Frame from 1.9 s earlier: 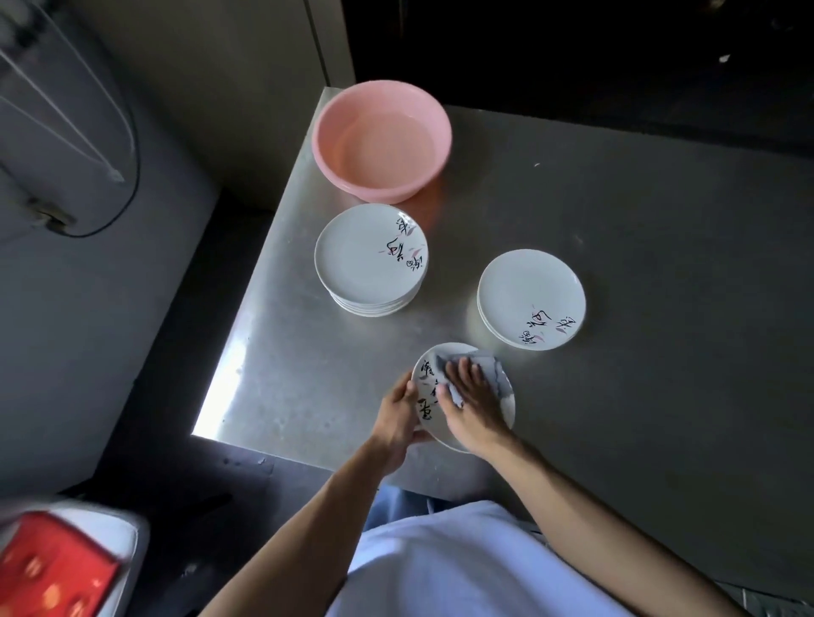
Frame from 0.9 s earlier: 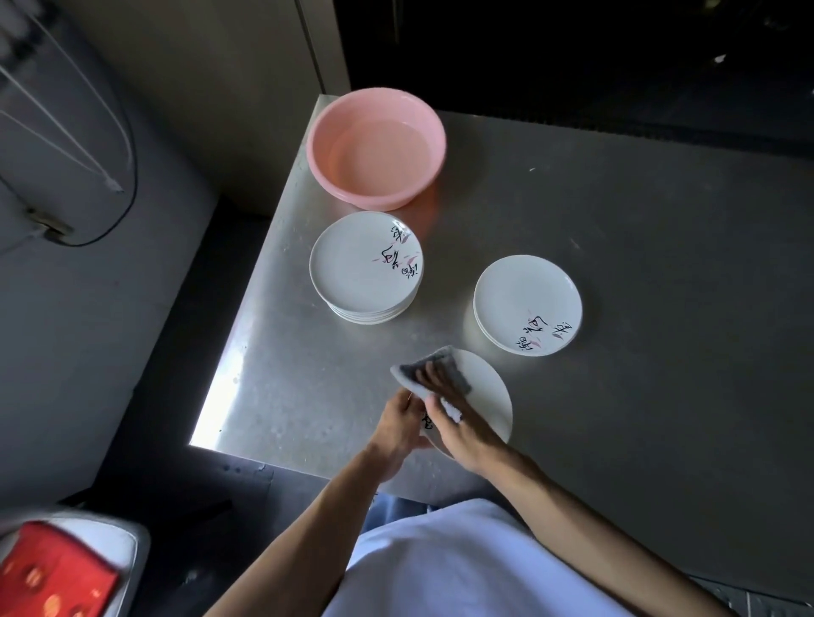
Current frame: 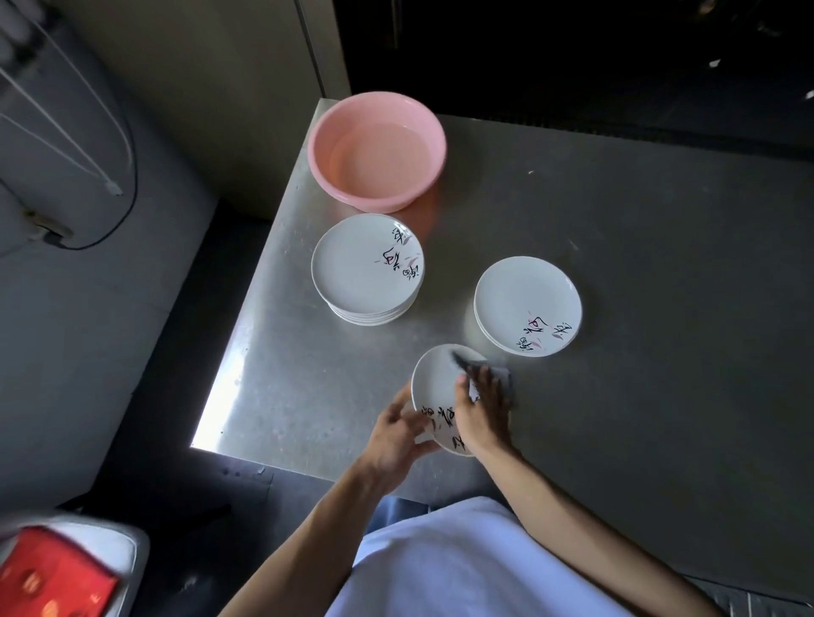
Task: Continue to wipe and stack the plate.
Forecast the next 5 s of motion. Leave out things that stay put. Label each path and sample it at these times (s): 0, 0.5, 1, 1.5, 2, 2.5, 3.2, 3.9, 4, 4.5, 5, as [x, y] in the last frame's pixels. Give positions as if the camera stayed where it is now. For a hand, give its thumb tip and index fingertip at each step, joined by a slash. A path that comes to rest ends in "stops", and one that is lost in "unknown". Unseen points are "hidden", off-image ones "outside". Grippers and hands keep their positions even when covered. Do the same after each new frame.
gray cloth: [482, 380] [440, 387] [437, 386] [472, 387] [423, 394] [455, 374] [434, 390] [486, 366] [457, 382] [456, 383] [445, 381]
white plate with calligraphy: [458, 399] [465, 416] [460, 415] [442, 401] [454, 415] [451, 407] [444, 373] [445, 415] stops
left hand: [428, 426]/[439, 392] [428, 424]/[441, 405] [420, 411]/[413, 411] [408, 416]/[416, 400] [424, 418]/[434, 410] [415, 417]/[409, 399] [406, 368]/[402, 338] [414, 383]/[409, 395] [416, 389]/[414, 399] [418, 393]/[431, 397] [424, 391]/[436, 391]
right hand: [463, 376]/[479, 366] [433, 403]/[433, 378] [431, 400]/[431, 376] [451, 387]/[467, 374] [417, 404]/[416, 381] [436, 380]/[446, 360] [442, 403]/[422, 374] [476, 371]/[471, 380] [454, 382]/[450, 372] [446, 398]/[450, 369] [444, 394]/[438, 362]

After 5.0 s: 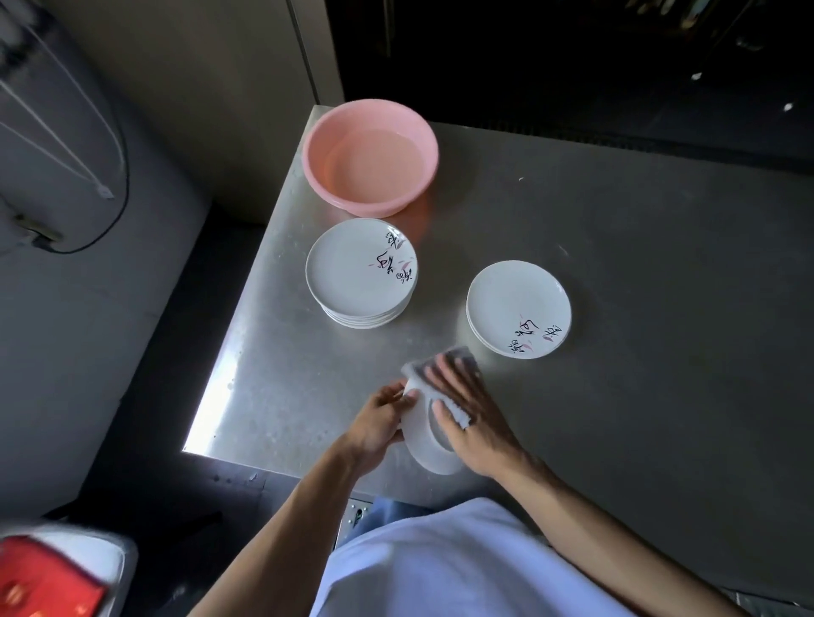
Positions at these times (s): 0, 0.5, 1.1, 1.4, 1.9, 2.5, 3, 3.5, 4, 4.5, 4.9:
gray cloth: [439, 383] [444, 372] [424, 382] [422, 386] [429, 380] [416, 377] [462, 359] [420, 386] [434, 377] [440, 383] [508, 358]
white plate with calligraphy: [444, 417] [442, 399] [432, 410] [433, 413] [432, 409] [433, 405] [430, 393] [433, 408] [426, 404] [422, 378] [448, 405]
left hand: [418, 394]/[429, 393] [423, 405]/[433, 388] [417, 400]/[430, 392] [422, 408]/[427, 397] [415, 400]/[424, 393] [418, 394]/[426, 385] [414, 400]/[416, 390] [420, 403]/[426, 391] [411, 400]/[422, 390] [395, 355]/[403, 358] [396, 388]/[411, 387]
right hand: [438, 395]/[432, 364] [438, 381]/[434, 345] [424, 393]/[408, 368] [420, 409]/[405, 378] [428, 388]/[419, 355] [416, 391]/[402, 360] [460, 362]/[450, 338] [423, 404]/[414, 370] [429, 389]/[428, 354] [454, 390]/[433, 358] [499, 355]/[488, 364]

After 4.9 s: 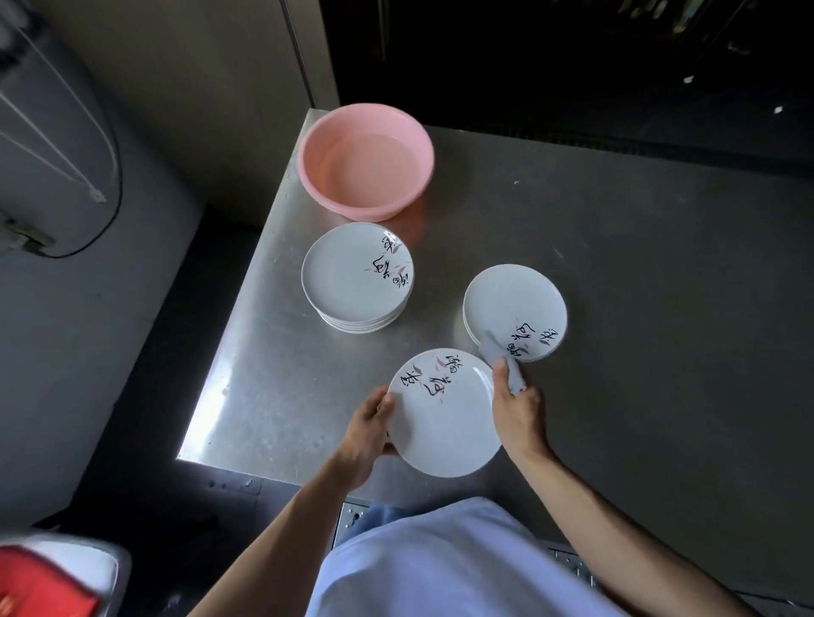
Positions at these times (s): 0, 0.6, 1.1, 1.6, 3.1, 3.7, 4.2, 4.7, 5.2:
gray cloth: [505, 363] [492, 375] [508, 441] [497, 428] [415, 286] [521, 306] [456, 414] [441, 403] [442, 382]
white plate with calligraphy: [445, 412] [480, 364] [521, 307] [531, 296] [516, 308] stops
white plate with calligraphy: [357, 272] [357, 272] [357, 272] [357, 272] [360, 272] [454, 328] [461, 412] stops
left hand: [393, 393]/[408, 391] [416, 351]/[437, 350] [463, 298]/[469, 291] [465, 290]/[474, 286] [306, 277]/[319, 278] [398, 313]/[408, 294] [410, 400]/[428, 379] [411, 407]/[429, 383] [421, 414]/[436, 387]
right hand: [496, 360]/[485, 368] [466, 410]/[453, 384] [520, 429]/[514, 411] [503, 423]/[495, 400] [419, 261]/[405, 266] [516, 290]/[499, 279] [426, 437]/[422, 414] [422, 412]/[423, 398] [437, 382]/[425, 357]

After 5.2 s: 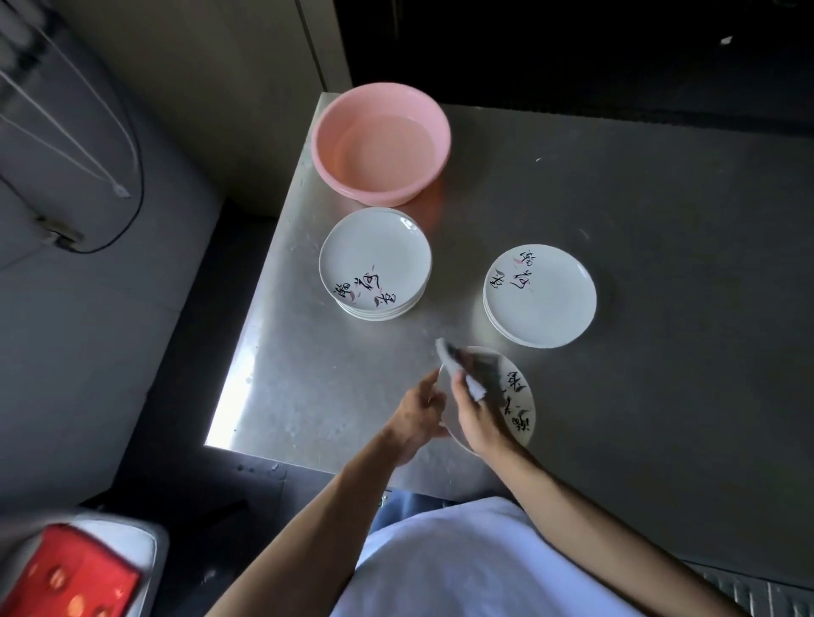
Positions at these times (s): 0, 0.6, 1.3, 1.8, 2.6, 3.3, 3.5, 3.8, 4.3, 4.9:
gray cloth: [463, 369] [485, 368] [481, 364] [458, 381] [494, 376] [481, 378] [444, 376] stops
white plate with calligraphy: [485, 401] [482, 399] [474, 393] [481, 409] [472, 399] [463, 404] [464, 406] [469, 414] [463, 396] [450, 392]
left hand: [442, 402]/[457, 374] [444, 407]/[441, 399] [445, 408]/[439, 395] [446, 426]/[457, 390] [443, 415]/[447, 387] [436, 424]/[445, 393] [434, 398]/[430, 397] [439, 422]/[449, 399] [428, 404]/[424, 389] [424, 391]/[413, 390]
right hand: [457, 369]/[444, 344] [469, 369]/[465, 348] [467, 369]/[463, 349] [457, 389]/[440, 366] [471, 374]/[484, 363] [461, 380]/[474, 359] [437, 389]/[429, 364] [438, 384]/[445, 366] [446, 389]/[449, 367] [441, 392]/[447, 365]

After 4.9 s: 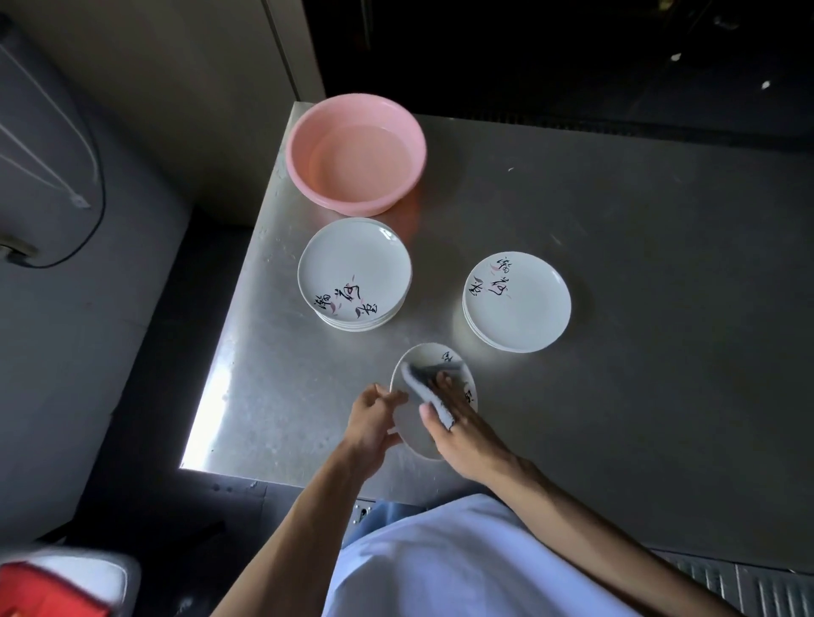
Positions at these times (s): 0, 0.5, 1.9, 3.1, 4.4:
gray cloth: [429, 387] [432, 414] [434, 396] [453, 385] [430, 403]
white plate with calligraphy: [434, 401] [443, 393] [462, 420] [451, 415] [444, 430]
left hand: [408, 401]/[397, 400] [405, 386]/[411, 352] [429, 406]/[443, 403] [434, 421]/[435, 414] [429, 423]/[436, 410]
right hand: [425, 401]/[430, 374] [437, 435]/[420, 396] [425, 408]/[422, 381] [448, 394]/[439, 359] [424, 421]/[411, 387]

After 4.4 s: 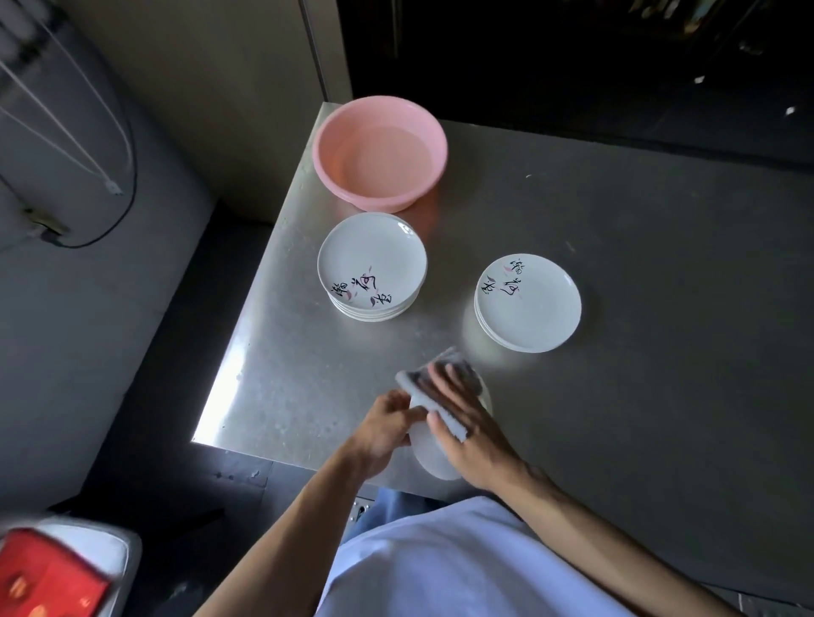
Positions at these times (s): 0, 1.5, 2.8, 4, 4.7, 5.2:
gray cloth: [438, 391] [432, 390] [480, 358] [510, 348] [496, 370] [483, 362]
white plate with calligraphy: [450, 419] [448, 416] [455, 406] [501, 294] [525, 296] [528, 300]
left hand: [435, 411]/[443, 400] [433, 411]/[437, 397] [412, 352]/[430, 377] [457, 285]/[478, 287] [478, 278]/[478, 289] [483, 294]/[473, 287]
right hand: [431, 407]/[420, 375] [426, 412]/[416, 377] [471, 361]/[458, 353] [501, 368]/[495, 342] [497, 368]/[485, 349] [482, 349]/[470, 340]

